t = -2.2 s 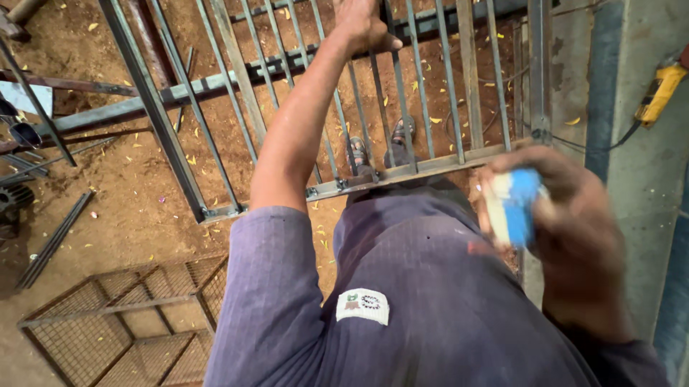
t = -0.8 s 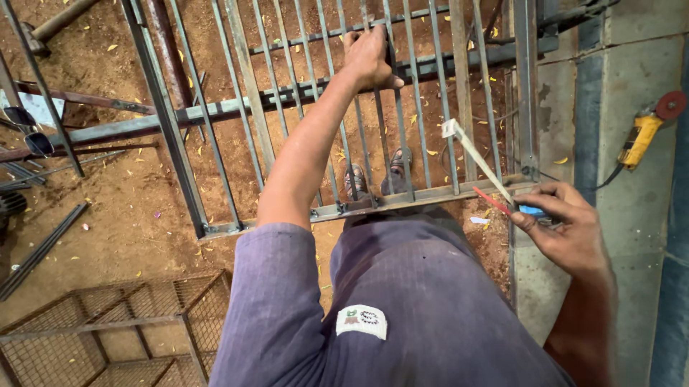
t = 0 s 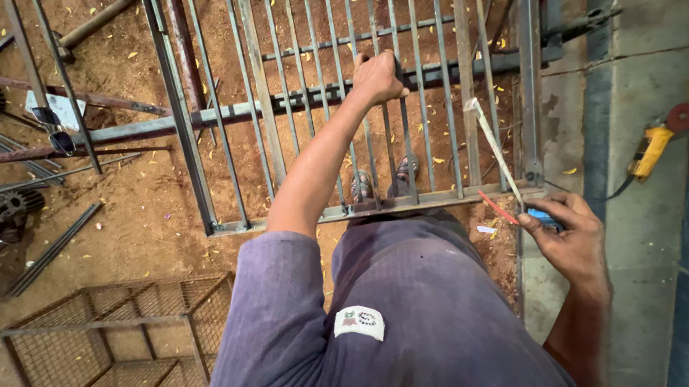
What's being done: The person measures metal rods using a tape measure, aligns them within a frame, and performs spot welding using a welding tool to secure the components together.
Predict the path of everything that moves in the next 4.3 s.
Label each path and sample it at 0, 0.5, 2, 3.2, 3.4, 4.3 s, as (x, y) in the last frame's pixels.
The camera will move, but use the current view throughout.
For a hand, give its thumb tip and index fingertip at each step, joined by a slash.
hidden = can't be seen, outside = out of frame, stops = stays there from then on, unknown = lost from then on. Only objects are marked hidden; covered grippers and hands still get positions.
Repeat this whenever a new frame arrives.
blue tape measure: (545, 218) (542, 189) (497, 172) (539, 184) (550, 177) (477, 75)
thin square metal rod: (401, 86) (402, 115) (400, 122) (405, 101) (405, 97) (395, 76)
right hand: (521, 216)/(531, 197) (531, 192)/(540, 181) (485, 180)/(488, 173) (535, 171)/(542, 160) (551, 165)/(556, 157) (465, 84)/(486, 65)

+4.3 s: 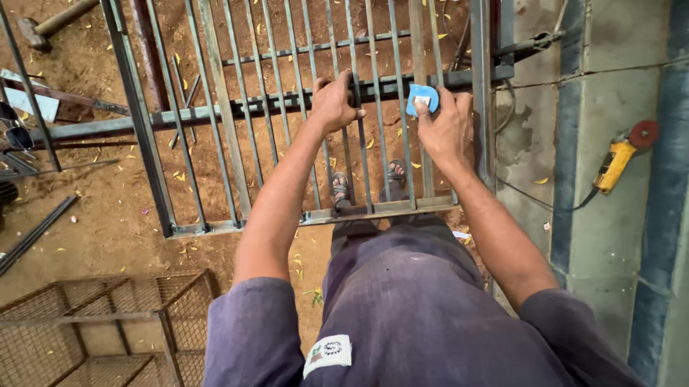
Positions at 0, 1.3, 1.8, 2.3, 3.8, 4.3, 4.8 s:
blue tape measure: (422, 101) (406, 119) stops
welding electrode holder: hidden hidden (428, 227) (428, 221) (418, 219) stops
thin square metal rod: (356, 91) (355, 133) (352, 99) (337, 67) (334, 51) (330, 49) (328, 52)
left hand: (364, 115)/(350, 79) (357, 116)/(341, 88) (359, 106)/(340, 73) (355, 115)/(336, 79) (354, 114)/(334, 80) (352, 116)/(332, 82) (349, 115)/(329, 88)

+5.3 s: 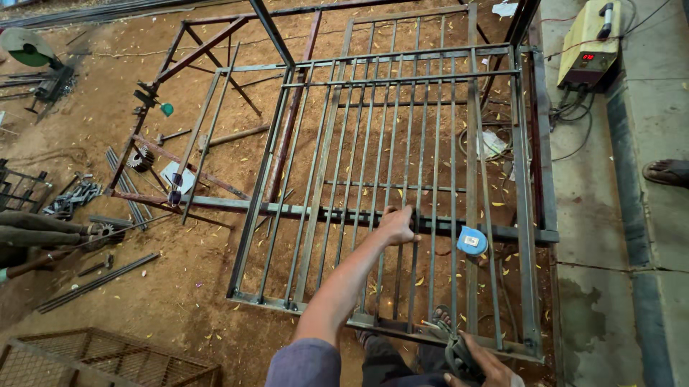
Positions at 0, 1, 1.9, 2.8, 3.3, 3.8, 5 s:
welding electrode holder: (461, 356) (457, 362) (444, 356) (438, 362) (441, 367) (442, 374) (445, 385)
thin square metal rod: (419, 193) (418, 197) (424, 247) (425, 259) (426, 250) (427, 248) (430, 263)
left hand: (421, 242)/(411, 217) (417, 246)/(411, 219) (429, 241)/(422, 210) (430, 251)/(423, 222) (428, 260)/(422, 229) (428, 262)/(421, 232) (431, 267)/(424, 255)
right hand: (450, 376)/(463, 330) (445, 381)/(461, 333) (437, 384)/(449, 333) outside/(444, 342) outside/(449, 348) outside/(449, 355) outside/(451, 363)

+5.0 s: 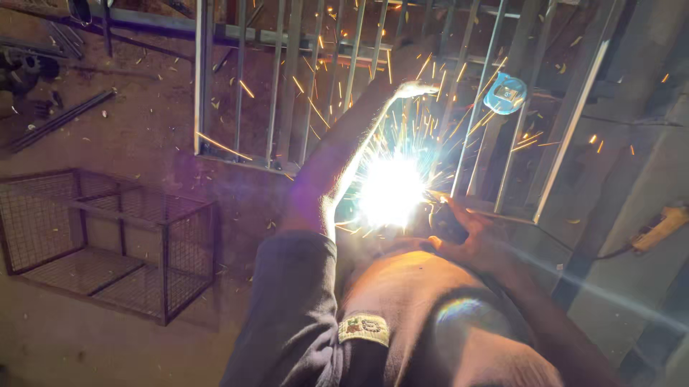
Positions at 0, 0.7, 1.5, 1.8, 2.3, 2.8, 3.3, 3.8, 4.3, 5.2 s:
blue tape measure: (505, 95) (505, 95) (505, 95) (505, 95) (505, 95) (505, 95) (505, 95) (505, 95) (519, 62) hidden
welding electrode holder: (446, 220) (466, 209) (472, 208) (474, 209) (563, 207) (581, 191) (557, 193) (563, 189) stops
thin square metal rod: (436, 75) (427, 85) (432, 62) (435, 53) (435, 56) (436, 52) (441, 41) (424, 31) (448, 27) (459, 11)
left hand: (437, 82)/(430, 65) (433, 79)/(432, 32) (433, 80)/(433, 30) (434, 82)/(432, 40) (433, 85)/(430, 43) (442, 85)/(432, 42) (449, 74)/(436, 44) (455, 65)/(435, 56) (448, 54)/(441, 41) (473, 33)/(446, 30)
right hand: (434, 244)/(451, 194) (447, 231)/(471, 184) (453, 228)/(482, 183) (454, 227)/(482, 184) (530, 222)/(570, 186) (544, 181)/(603, 186) (534, 183)/(552, 183) (494, 147)/(548, 131) (483, 99)/(533, 65) outside

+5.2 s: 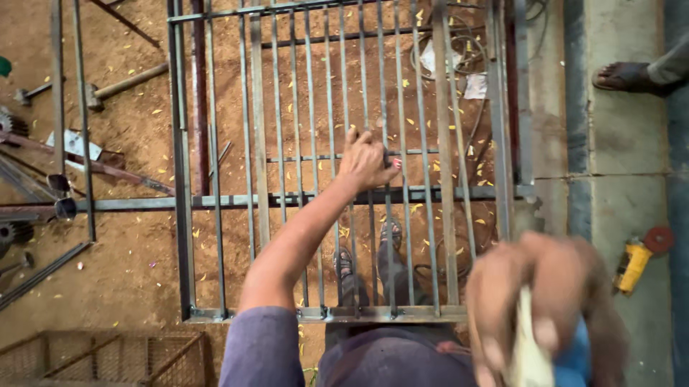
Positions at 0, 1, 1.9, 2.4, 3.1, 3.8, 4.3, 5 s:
blue tape measure: (554, 349) hidden (515, 94) (505, 38) (497, 43) (493, 46) (494, 45) (439, 97)
left hand: (401, 166)/(380, 164) (394, 161)/(379, 152) (396, 156)/(377, 146) (396, 149)/(381, 133) (399, 155)/(386, 137) (396, 155)/(385, 142) stops
right hand: (601, 315)/(544, 307) (540, 146)/(515, 202) (504, 109)/(495, 97) (499, 48)/(503, 36) (488, 50)/(491, 40) (482, 52)/(489, 42) (485, 52)/(489, 40) (431, 93)/(434, 81)

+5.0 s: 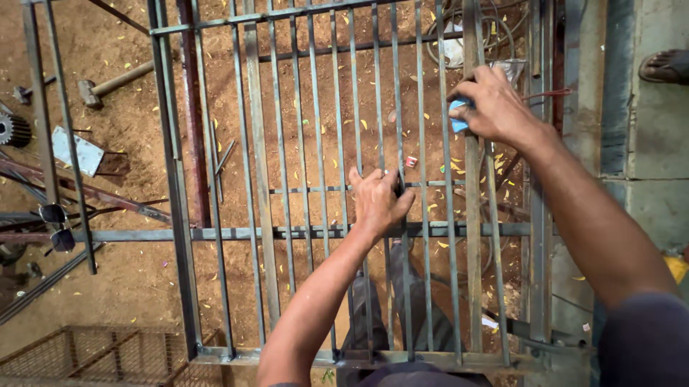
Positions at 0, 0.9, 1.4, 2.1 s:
welding electrode holder: (544, 336) (544, 336) (554, 333) (615, 47)
right hand: (452, 119)/(457, 102) (510, 385)/(516, 385) (532, 326)/(546, 316) (577, 102)/(646, 36)

